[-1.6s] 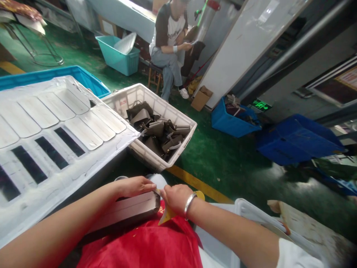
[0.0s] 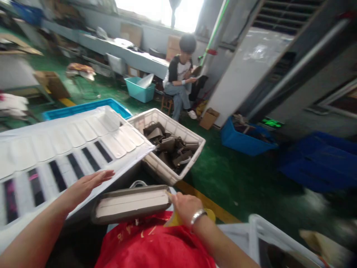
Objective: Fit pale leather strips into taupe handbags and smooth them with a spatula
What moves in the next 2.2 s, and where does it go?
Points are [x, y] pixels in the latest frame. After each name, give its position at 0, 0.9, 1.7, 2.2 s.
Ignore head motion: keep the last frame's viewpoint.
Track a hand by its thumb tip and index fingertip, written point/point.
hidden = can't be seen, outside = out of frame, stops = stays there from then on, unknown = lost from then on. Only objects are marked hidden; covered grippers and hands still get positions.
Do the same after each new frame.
yellow plastic spatula: [187, 217] [127, 179] [134, 187] [134, 189]
left hand: [110, 173]/[117, 173] [91, 190]/[110, 187] [105, 189]/[113, 184] [106, 191]/[114, 186]
right hand: [176, 198]/[179, 202] [106, 185]/[117, 182] [111, 190]/[120, 191] [113, 191]/[121, 190]

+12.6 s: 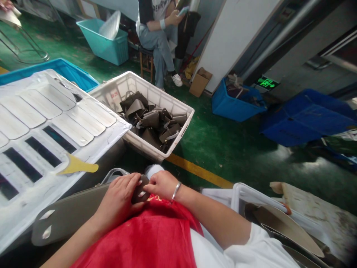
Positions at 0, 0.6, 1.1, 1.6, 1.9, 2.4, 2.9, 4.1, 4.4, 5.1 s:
taupe handbag: [109, 182] [107, 182] [110, 181] [106, 186] [118, 188] [116, 189] [116, 191] [115, 190] [107, 191] [108, 194]
taupe base panel with studs: [89, 210] [92, 207] [99, 202] [77, 210] [80, 207] [77, 207] [71, 212] [75, 209] [74, 212] [95, 200]
left hand: [143, 198]/[141, 177] [143, 195]/[141, 176] [137, 214]/[135, 185] [14, 232]/[24, 240] [18, 228]/[21, 241] [26, 222]/[24, 236] [30, 224]/[19, 233] [29, 218]/[21, 231] [46, 225]/[33, 199] [98, 215]/[92, 185]
right hand: [145, 188]/[150, 191] [147, 186]/[152, 189] [144, 184]/[152, 183] [66, 232]/[62, 191] [51, 243]/[52, 200] [51, 238]/[52, 199] [37, 247]/[34, 208] [51, 244]/[54, 194] [130, 173]/[132, 157] [100, 206]/[99, 181]

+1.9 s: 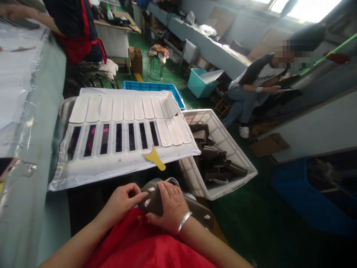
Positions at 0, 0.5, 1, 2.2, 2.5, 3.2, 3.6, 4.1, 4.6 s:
taupe base panel with studs: [176, 206] [174, 204] [172, 206] [173, 205] [174, 209] [179, 207] [180, 213] [180, 211] [177, 209]
left hand: [148, 192]/[140, 199] [149, 189]/[140, 196] [148, 192]/[138, 192] [149, 187]/[139, 191] [158, 203]/[158, 178] [169, 217]/[185, 194] [169, 225]/[177, 194] [173, 225]/[177, 194] [177, 208]/[175, 194]
right hand: [147, 216]/[158, 183] [148, 212]/[157, 182] [145, 213]/[153, 183] [151, 218]/[163, 181] [220, 211]/[223, 196] [183, 216]/[188, 194] [181, 236]/[192, 197] [182, 232]/[191, 200] [180, 212]/[189, 201]

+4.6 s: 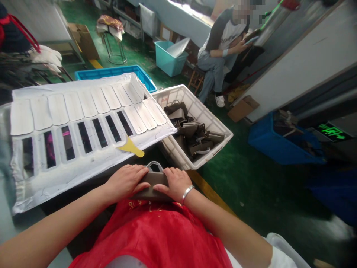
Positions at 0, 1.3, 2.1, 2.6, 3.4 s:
taupe handbag: [152, 182] [150, 192] stops
left hand: [150, 183]/[149, 173] [123, 183]/[131, 172] [124, 188]/[131, 174] [120, 183]/[127, 170] [122, 174]/[127, 170]
right hand: [154, 186]/[165, 175] [174, 187]/[177, 175] [182, 194]/[184, 183] [184, 190]/[181, 177] [186, 181]/[181, 175]

